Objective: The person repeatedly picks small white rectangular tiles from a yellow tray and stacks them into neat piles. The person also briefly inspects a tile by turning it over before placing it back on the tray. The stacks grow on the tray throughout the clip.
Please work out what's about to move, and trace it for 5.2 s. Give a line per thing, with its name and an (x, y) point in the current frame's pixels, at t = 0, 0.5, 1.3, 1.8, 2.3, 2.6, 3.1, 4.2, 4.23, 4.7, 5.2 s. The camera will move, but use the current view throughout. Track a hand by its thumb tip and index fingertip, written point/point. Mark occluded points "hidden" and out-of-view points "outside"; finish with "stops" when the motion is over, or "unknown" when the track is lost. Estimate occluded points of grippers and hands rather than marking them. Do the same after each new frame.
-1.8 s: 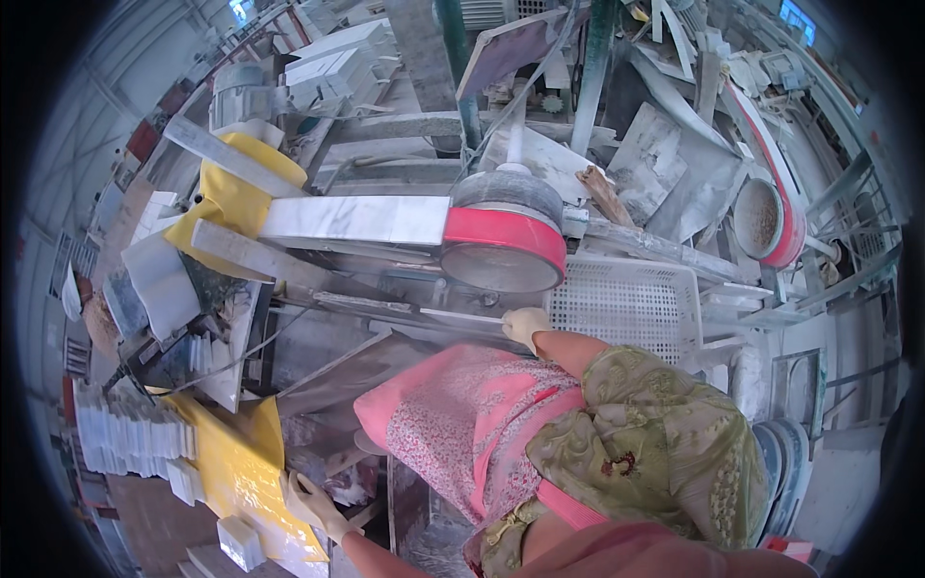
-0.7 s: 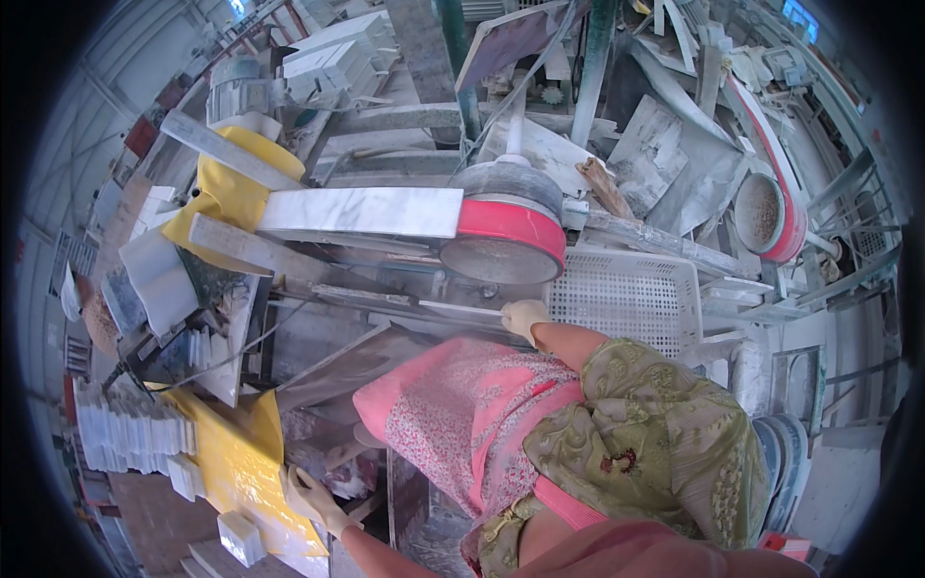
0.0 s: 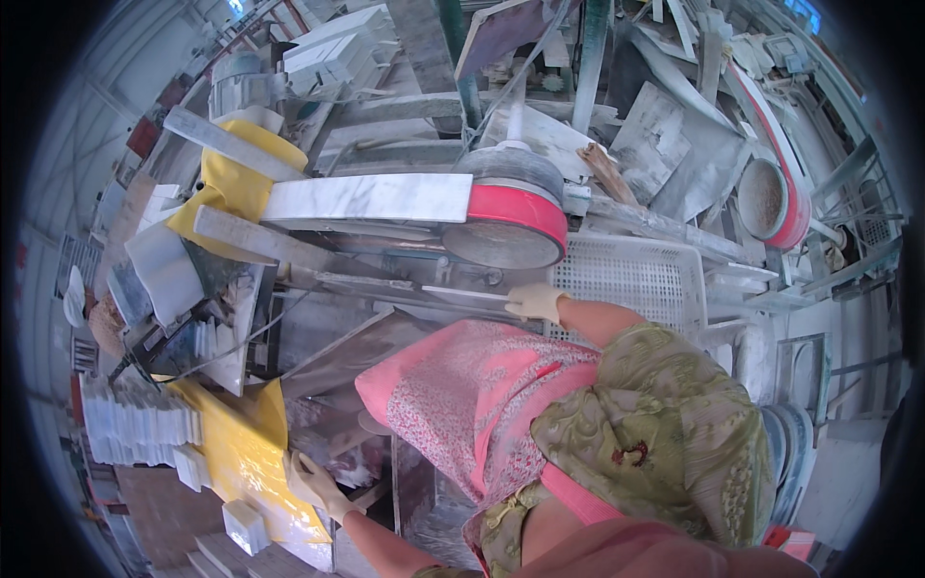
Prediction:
bunch of white marble tiles: (449, 198) (449, 198) (398, 204) (380, 185) (264, 480) (289, 509) (295, 514) (292, 507) (289, 508) (280, 506) (274, 499)
white marble tile: hidden hidden hidden (379, 193) (379, 193) (379, 193) (388, 197) (306, 183) (307, 214) (265, 484) hidden
left hand: (298, 456)/(294, 454) (299, 453)/(294, 451) (302, 454)/(298, 451) (301, 449)/(296, 448) (315, 462)/(281, 475) (303, 495)/(301, 500) (306, 496)/(308, 506) (305, 492)/(305, 499) (302, 493)/(301, 499) (305, 486)/(282, 493) (300, 485)/(290, 488)
right hand: (506, 307)/(517, 307) (486, 215)/(468, 190) (435, 206)/(404, 190) (404, 178)/(396, 157) (275, 485)/(279, 484) (314, 500)/(295, 482) (412, 211)/(377, 190) (300, 200)/(311, 193) (287, 214)/(296, 206) (270, 503)/(273, 487) (288, 464)/(269, 448)

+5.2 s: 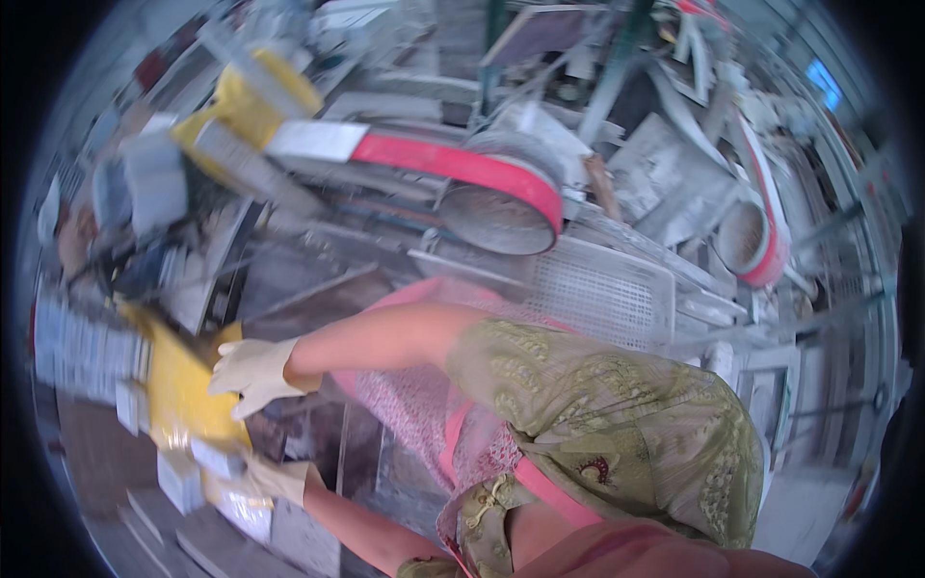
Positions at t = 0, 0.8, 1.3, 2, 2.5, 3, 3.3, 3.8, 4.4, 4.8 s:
bunch of white marble tiles: (218, 458) (220, 470) (219, 470) (226, 472) (230, 477) (232, 482) (233, 484) (227, 457) stops
white marble tile: (338, 142) (338, 142) (338, 142) (338, 142) (363, 145) (333, 139) (328, 140) (216, 277) hidden hidden
left hand: (250, 447)/(237, 449) (236, 453)/(241, 466) (237, 454)/(238, 464) (239, 453)/(239, 467) (244, 460)/(236, 475) (244, 468)/(237, 482) (246, 465)/(241, 480) (246, 444)/(243, 462) (256, 429)/(230, 478) (241, 434)/(248, 458)
right hand: (242, 417)/(223, 397) (408, 209)/(387, 186) (408, 222)/(383, 190) (407, 149)/(387, 133) (380, 158)/(354, 137) (351, 147)/(326, 138) (350, 144)/(321, 138) (204, 260)/(213, 267) (223, 464)/(212, 442) (285, 238)/(276, 219)

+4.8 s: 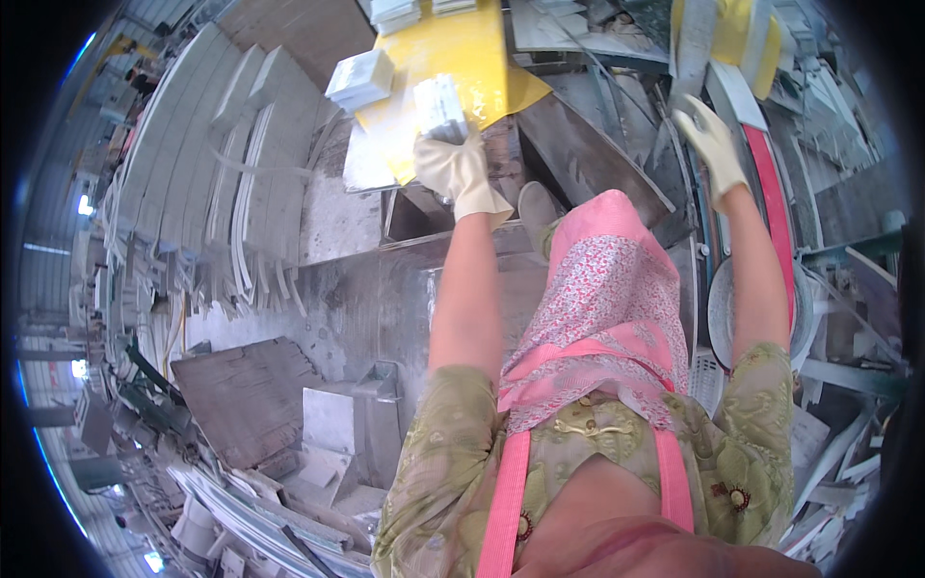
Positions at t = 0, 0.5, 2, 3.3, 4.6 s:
bunch of white marble tiles: (439, 110) (427, 114) (422, 122) stops
left hand: (473, 123)/(448, 137) (461, 123)/(426, 139) (456, 132)/(425, 141) (453, 132)/(418, 144) (456, 133)/(411, 154)
right hand: (679, 115)/(683, 99) (767, 213)/(776, 201) (715, 223)/(715, 225) (721, 223)/(721, 224) (727, 227)/(727, 228)

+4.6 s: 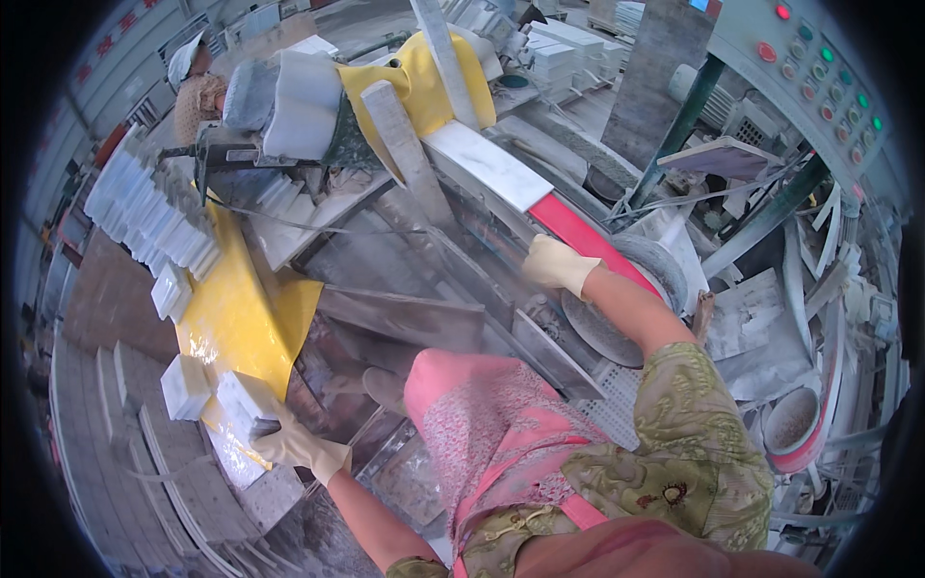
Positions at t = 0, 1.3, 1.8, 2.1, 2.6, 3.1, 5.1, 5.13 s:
right hand: (539, 270)/(541, 269) (532, 270)/(535, 265) (534, 268)/(533, 269) (534, 268)/(534, 268) (533, 269)/(534, 269) (530, 269)/(533, 267) (593, 255)/(576, 216) (590, 256)/(575, 217)

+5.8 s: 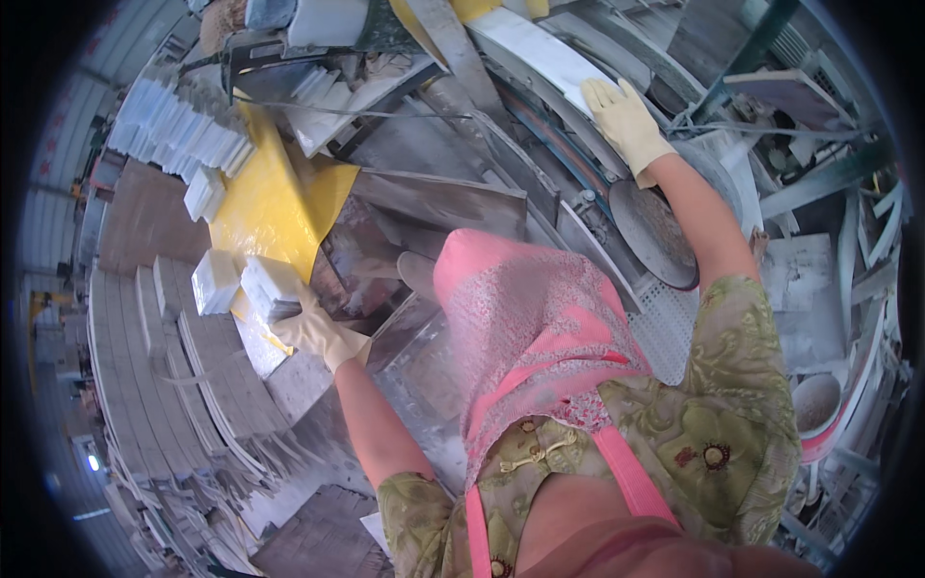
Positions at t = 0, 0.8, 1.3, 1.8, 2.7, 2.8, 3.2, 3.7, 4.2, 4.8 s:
bunch of white marble tiles: (272, 289) (272, 282) (271, 291) (287, 288) (284, 293) (285, 297) (269, 313) (175, 279) (141, 302) (167, 198)
white marble tile: (597, 95) (365, 162) (267, 296) hidden hidden hidden hidden hidden hidden hidden
left hand: (299, 278)/(282, 310) (312, 270)/(297, 293) (279, 295)/(255, 276) (265, 236)/(262, 266) (290, 285)/(279, 315) (293, 293)/(282, 316) (272, 310)/(278, 321) (176, 290)/(201, 279) (133, 309)/(145, 309) (166, 202)/(181, 200)
right hand: (601, 108)/(588, 82) (427, 89)/(432, 93) (273, 278)/(286, 260) (439, 123)/(434, 103) (454, 198)/(441, 192) (436, 214)/(423, 209) (337, 236)/(328, 228) (286, 249)/(278, 239) (218, 288)/(206, 283) (227, 297)/(215, 291)

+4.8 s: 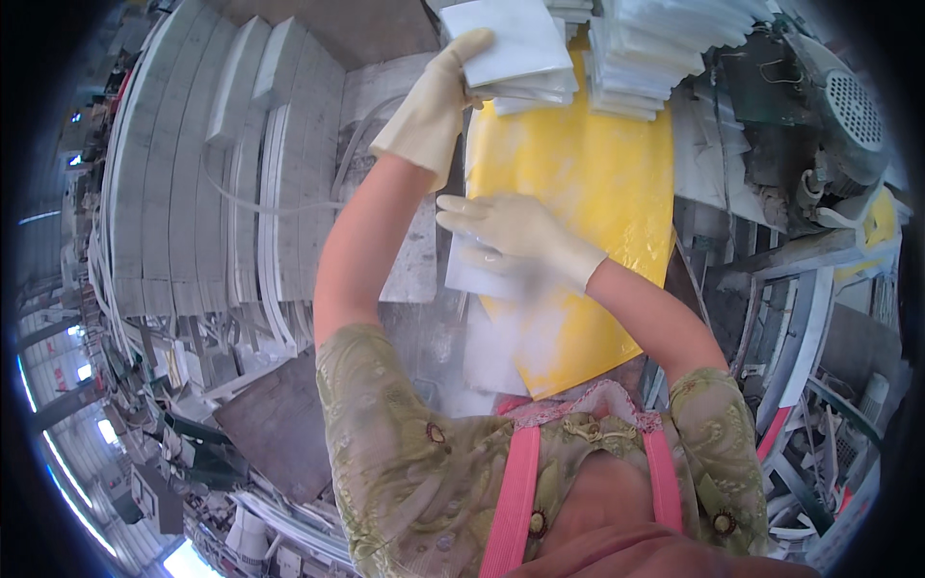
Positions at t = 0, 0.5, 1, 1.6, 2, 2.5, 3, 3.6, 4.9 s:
bunch of white marble tiles: (507, 43) (539, 31) (544, 39) (537, 45) (534, 48) (530, 50) (527, 56) (522, 64) (522, 64)
stack of white square tiles: (486, 266) (486, 266) (486, 266) (486, 266) (486, 266) (486, 266) (485, 272) (470, 286) (524, 4)
left hand: (484, 36)/(490, 44) (519, 17)/(515, 33) (511, 29)/(508, 43) (501, 27)/(491, 24) (507, 24)/(508, 32) (508, 33)/(499, 15) (473, 213)/(483, 213) (480, 245)/(471, 232) outside
right hand: (469, 250)/(446, 217) (471, 247)/(447, 215) (472, 248)/(447, 214) (562, 169)/(567, 121) (551, 58)/(557, 33) (550, 31)/(555, 24) (532, 233)/(530, 208) (507, 247)/(505, 216) outside

